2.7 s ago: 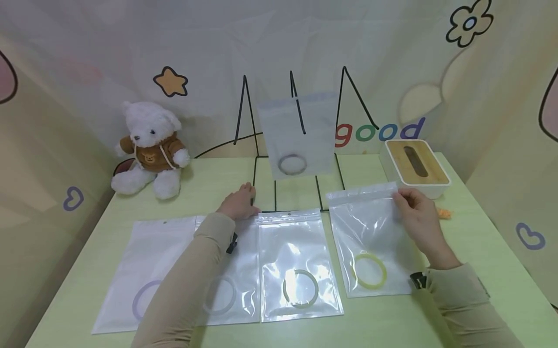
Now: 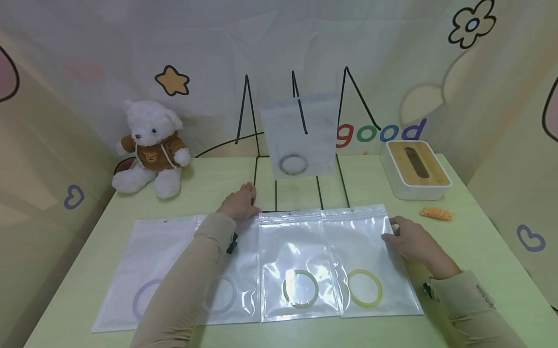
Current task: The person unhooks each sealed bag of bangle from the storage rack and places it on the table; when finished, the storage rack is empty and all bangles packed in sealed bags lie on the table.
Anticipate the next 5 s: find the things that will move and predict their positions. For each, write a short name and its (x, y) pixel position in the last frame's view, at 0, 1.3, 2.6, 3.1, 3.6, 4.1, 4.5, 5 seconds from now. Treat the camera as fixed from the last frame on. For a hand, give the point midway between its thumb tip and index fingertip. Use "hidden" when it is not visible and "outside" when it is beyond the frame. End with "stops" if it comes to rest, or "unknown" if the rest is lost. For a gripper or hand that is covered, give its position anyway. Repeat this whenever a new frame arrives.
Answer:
sealed bag with dark brown bangle: (302, 135) (302, 135) (302, 135) (302, 135) (302, 138) (303, 141) (303, 143) (303, 146)
right hand: (382, 227) (348, 159) (332, 137) (334, 125) (332, 124) (329, 123) (327, 123) (324, 124)

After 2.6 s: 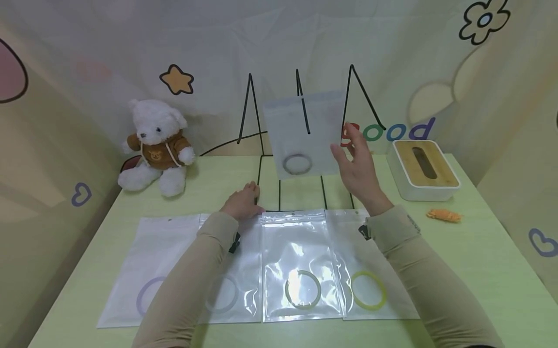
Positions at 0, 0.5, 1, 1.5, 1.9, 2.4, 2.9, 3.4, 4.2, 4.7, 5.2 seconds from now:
sealed bag with dark brown bangle: (305, 135) (305, 135) (306, 138) (307, 140) (307, 143) (307, 146) (309, 151) (310, 156) (313, 163) (314, 166) (315, 171)
right hand: (336, 136) (339, 124) (337, 123) (333, 122) (332, 122) (329, 124) (331, 125) (334, 127) (337, 133) (340, 138) (342, 142)

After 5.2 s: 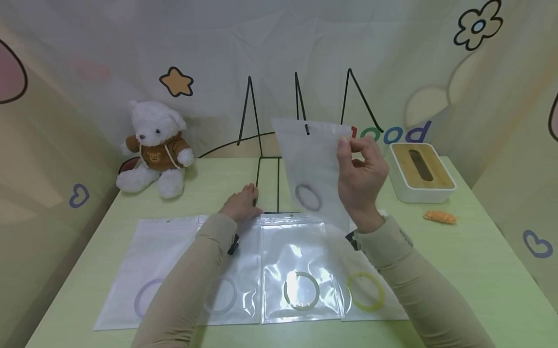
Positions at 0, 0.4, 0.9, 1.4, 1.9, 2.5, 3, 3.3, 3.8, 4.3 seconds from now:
sealed bag with dark brown bangle: (314, 173) (315, 178) (317, 181) (343, 186) (405, 206) (442, 246) (433, 257) (431, 262) (431, 267) (432, 271)
right hand: (341, 144) (343, 147) (348, 151) (383, 155) (446, 170) (474, 198) (452, 202) (446, 210) (445, 220) (446, 229)

